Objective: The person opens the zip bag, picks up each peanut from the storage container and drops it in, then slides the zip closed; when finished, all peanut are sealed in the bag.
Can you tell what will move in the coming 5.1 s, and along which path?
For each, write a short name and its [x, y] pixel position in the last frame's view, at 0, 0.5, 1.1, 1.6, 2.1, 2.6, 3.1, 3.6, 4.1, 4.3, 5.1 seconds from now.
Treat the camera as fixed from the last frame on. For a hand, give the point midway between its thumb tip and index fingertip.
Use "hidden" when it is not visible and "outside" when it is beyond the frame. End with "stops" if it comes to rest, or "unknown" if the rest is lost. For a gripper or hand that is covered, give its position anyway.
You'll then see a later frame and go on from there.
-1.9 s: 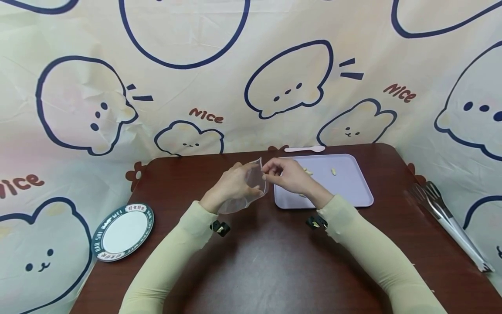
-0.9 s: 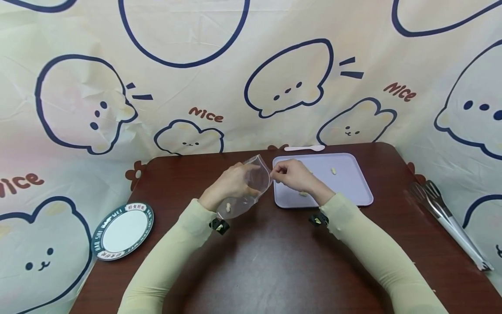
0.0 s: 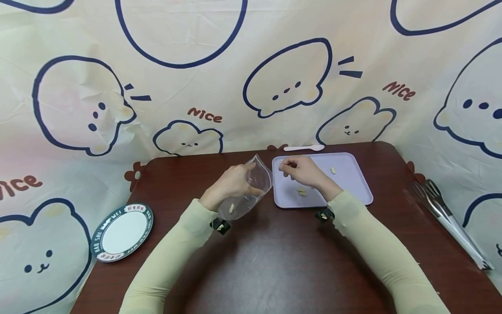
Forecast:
left hand: [255, 178] [255, 178] [256, 187] [253, 191] [260, 184] [257, 181] [254, 183] [261, 180] [258, 179] [258, 179] [257, 184]
right hand: [275, 170] [269, 178] [268, 176] [269, 176] [268, 178] [267, 178] [269, 176] [270, 175] [279, 171] [284, 172] [295, 180]

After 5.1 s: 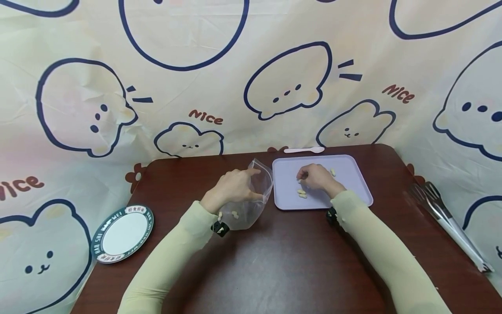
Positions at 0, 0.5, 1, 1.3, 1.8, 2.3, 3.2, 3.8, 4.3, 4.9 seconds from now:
peanut: [299, 181] [297, 179] [286, 171] [277, 170] [268, 174] [242, 211] stops
peanut: hidden hidden hidden hidden hidden hidden hidden hidden [308, 172] [293, 169]
right hand: [295, 181] [293, 178] [280, 172] [271, 172] [263, 175] [269, 168] [294, 171] [303, 172] [305, 174] [289, 170]

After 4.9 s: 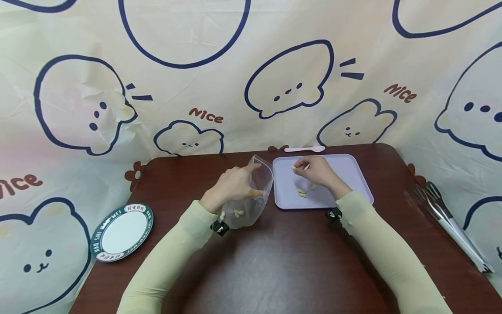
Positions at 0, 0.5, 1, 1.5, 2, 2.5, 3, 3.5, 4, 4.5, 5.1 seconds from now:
peanut: [294, 168] [277, 166] [267, 172] [244, 213] [245, 213] hidden hidden hidden hidden hidden hidden
peanut: [303, 171] [303, 171] [303, 171] [303, 171] [303, 171] [303, 171] [303, 171] [303, 171] [299, 169] [286, 165] [270, 169]
right hand: [290, 170] [273, 169] [262, 173] [268, 168] [289, 165] [298, 169] [300, 169] [301, 172] [296, 170] [284, 167] [269, 171]

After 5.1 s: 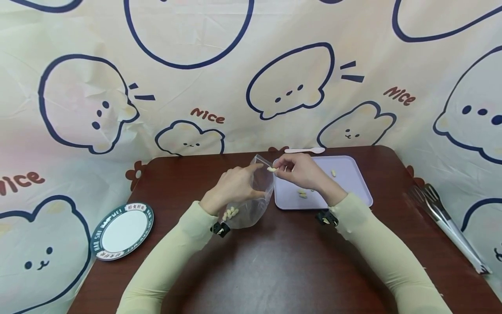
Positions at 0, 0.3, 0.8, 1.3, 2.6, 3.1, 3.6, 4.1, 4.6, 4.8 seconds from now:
peanut: [271, 169] [265, 188] [240, 213] [240, 213] [239, 213] [240, 214] [240, 214] [240, 214] hidden hidden
peanut: [302, 192] [302, 192] [302, 192] [302, 192] [301, 193] [296, 182] [282, 171] [270, 172] [247, 216] [243, 216]
right hand: [270, 172] [267, 175] [277, 172] [293, 182] [297, 193] [292, 183] [279, 174] [266, 174] [266, 175] [271, 173]

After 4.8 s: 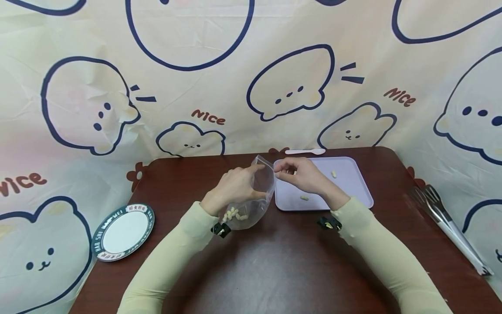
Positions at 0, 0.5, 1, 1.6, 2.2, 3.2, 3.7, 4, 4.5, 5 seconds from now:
peanut: hidden [314, 189] [314, 189] [314, 189] [310, 187] [283, 170] [272, 173] [264, 209] [244, 217] [244, 217]
right hand: [271, 174] [293, 173] [308, 183] [310, 190] [309, 187] [279, 173] [270, 175] [268, 176] [277, 170] [302, 167]

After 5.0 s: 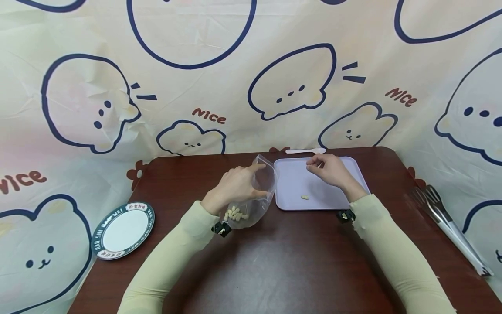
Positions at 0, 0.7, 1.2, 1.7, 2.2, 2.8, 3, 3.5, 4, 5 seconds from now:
peanut: [334, 173] [334, 173] [334, 173] [333, 174] [324, 170] [299, 166] [291, 168] [276, 170] [250, 217] [250, 216]
right hand: [303, 166] [325, 169] [330, 174] [332, 177] [322, 174] [298, 169] [290, 171] [274, 174] [269, 176] [298, 186]

